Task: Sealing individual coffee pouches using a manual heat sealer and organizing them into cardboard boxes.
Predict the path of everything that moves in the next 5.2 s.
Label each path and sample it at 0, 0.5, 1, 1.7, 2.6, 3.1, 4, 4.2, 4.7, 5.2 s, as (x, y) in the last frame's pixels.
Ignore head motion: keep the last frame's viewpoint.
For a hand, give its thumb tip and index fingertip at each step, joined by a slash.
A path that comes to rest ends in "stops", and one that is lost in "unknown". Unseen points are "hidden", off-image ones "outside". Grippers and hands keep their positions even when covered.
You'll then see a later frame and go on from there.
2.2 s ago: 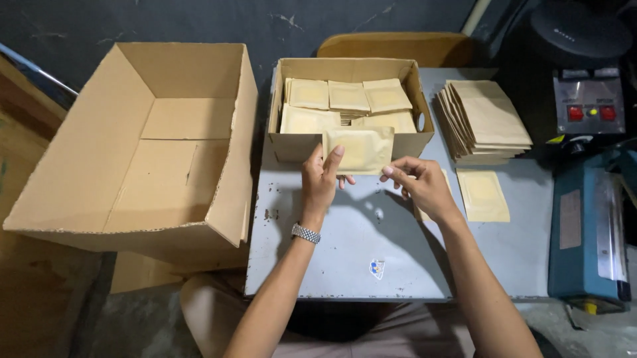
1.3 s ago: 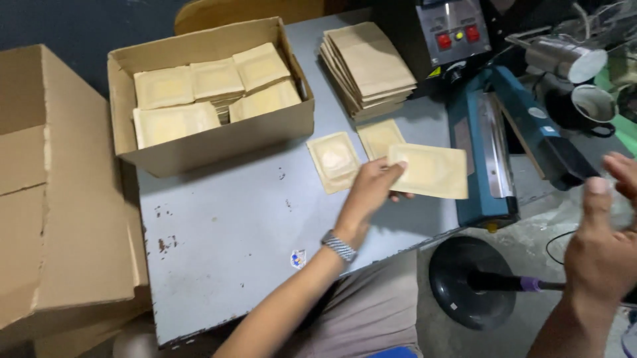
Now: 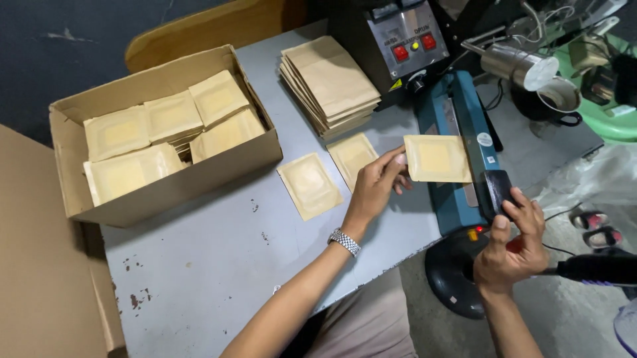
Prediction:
left hand: (403, 158)/(409, 144) (406, 177)/(409, 151) (404, 174)/(407, 146) (403, 177)/(408, 148) (406, 184)/(414, 152) (409, 197)/(414, 167) (429, 142)/(422, 144) (426, 147)/(418, 141) (407, 165)/(414, 151) (406, 174)/(415, 157)
right hand: (503, 215)/(506, 204) (505, 218)/(506, 206) (507, 220)/(508, 207) (507, 219)/(507, 206) (507, 220)/(508, 207) (515, 215)/(520, 202) (526, 210)/(531, 198) (512, 214)/(514, 205) (511, 223)/(511, 210) (510, 227)/(510, 211)

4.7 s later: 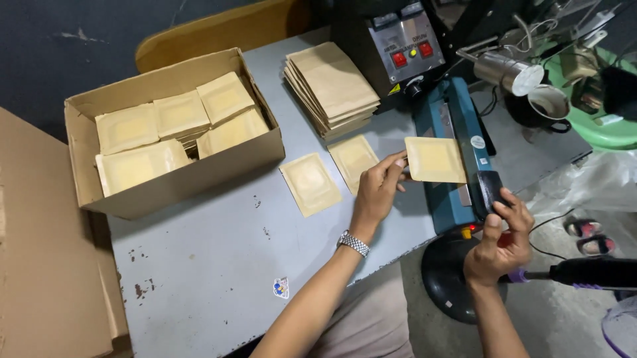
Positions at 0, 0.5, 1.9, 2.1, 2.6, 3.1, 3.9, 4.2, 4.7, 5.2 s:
tan paper coffee pouch: (436, 160) (435, 162) (436, 162) (437, 163) (440, 160) (444, 162) (444, 168) (412, 176) (279, 194) (219, 212)
teal heat sealer with lever: (462, 155) (462, 153) (461, 154) (461, 155) (455, 156) (449, 159) (451, 159) (457, 153) stops
left hand: (401, 162)/(407, 150) (400, 170)/(409, 155) (403, 172)/(410, 152) (404, 171)/(411, 153) (407, 168)/(414, 153) (412, 168)/(417, 157) (420, 179)/(419, 173) (388, 202)/(382, 189) (275, 237)/(261, 222) (188, 193)/(188, 198)
right hand: (496, 216)/(497, 204) (495, 219)/(495, 205) (494, 220)/(495, 206) (496, 220)/(497, 206) (498, 220)/(497, 208) (498, 219)/(498, 208) (513, 218)/(526, 197) (542, 228)/(577, 213) (289, 169)/(282, 171) (215, 180)/(221, 182)

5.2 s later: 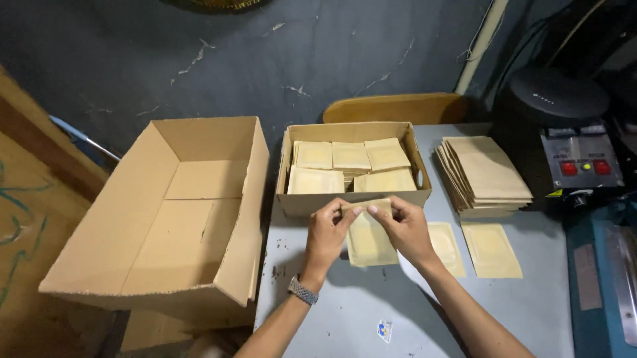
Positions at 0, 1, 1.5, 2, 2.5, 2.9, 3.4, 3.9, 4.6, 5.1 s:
tan paper coffee pouch: (370, 233) (375, 230) (371, 233) (375, 236) (374, 233) (370, 231) (373, 235) (371, 239) (374, 191) (363, 203)
left hand: (362, 209)/(356, 213) (359, 209)/(363, 212) (360, 211)/(363, 215) (362, 214)/(363, 218) (362, 215)/(359, 223) (358, 213)/(356, 220) (362, 215)/(361, 222) (362, 216)/(360, 222) (363, 222)/(355, 207) (353, 210)/(351, 218)

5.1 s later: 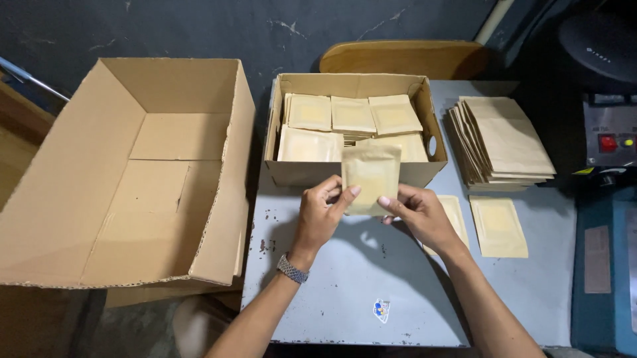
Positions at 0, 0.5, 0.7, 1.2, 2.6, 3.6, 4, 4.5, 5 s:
tan paper coffee pouch: (370, 181) (384, 214) (372, 229) (379, 215) (381, 215) (366, 167) (385, 181) (399, 195) (377, 211)
left hand: (358, 190)/(355, 198) (366, 198)/(364, 220) (381, 212)/(382, 234) (371, 198)/(365, 209) (370, 195)/(372, 201) (364, 192)/(359, 196) (372, 198)/(368, 210) (362, 191)/(374, 179) (362, 191)/(355, 160)
right hand: (379, 198)/(375, 201) (385, 206)/(383, 171) (380, 217)/(377, 193) (381, 201)/(390, 200) (387, 193)/(389, 193) (389, 189)/(382, 183) (402, 187)/(401, 179) (400, 200)/(405, 189) (407, 188)/(400, 170)

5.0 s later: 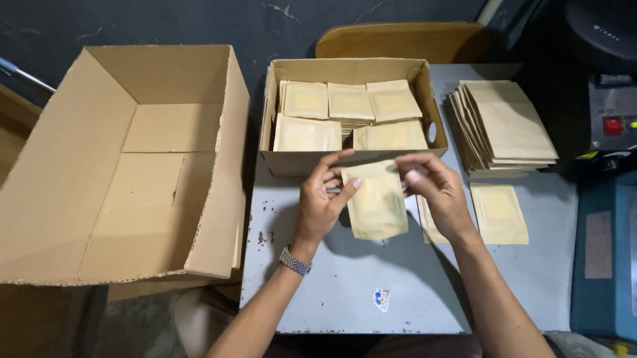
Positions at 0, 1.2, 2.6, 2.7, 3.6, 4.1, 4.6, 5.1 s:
tan paper coffee pouch: (375, 200) (396, 209) stops
left hand: (360, 180)/(352, 148) (401, 234)/(405, 201) (404, 235)/(406, 199) (405, 235)/(407, 198) (401, 222)/(395, 184) (400, 222)/(394, 185) stops
right hand: (406, 176)/(399, 158) (444, 227)/(442, 210) (449, 230)/(450, 210) (449, 230)/(450, 210) (496, 217)/(509, 203) (494, 218)/(506, 203) (497, 217)/(507, 203) (508, 216)/(517, 201)

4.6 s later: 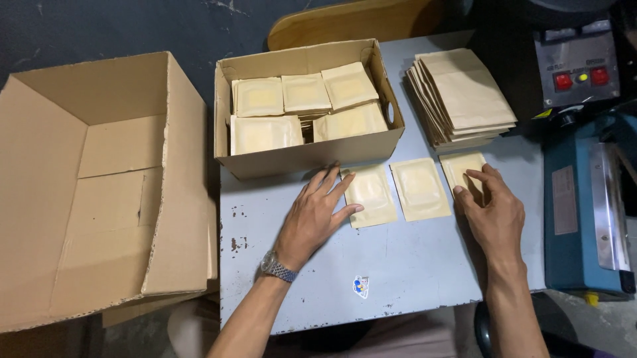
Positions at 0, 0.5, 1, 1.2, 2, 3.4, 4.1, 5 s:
tan paper coffee pouch: (306, 92) (306, 92) (306, 92) (306, 92) (296, 92) (329, 169) (317, 168) (332, 157)
left hand: (360, 208)/(350, 173) (359, 207)/(347, 171) (316, 175)/(309, 168) (311, 172)/(302, 163) (304, 169)/(295, 165) (275, 166)/(285, 170) (262, 168)/(270, 170) (287, 174)/(282, 198)
right hand: (460, 190)/(468, 174) (469, 187)/(475, 171) (405, 140)/(399, 126) (338, 112)/(330, 98) (306, 116)/(303, 112) (355, 149)/(342, 170) (323, 173)/(333, 198) (353, 150)/(347, 166)

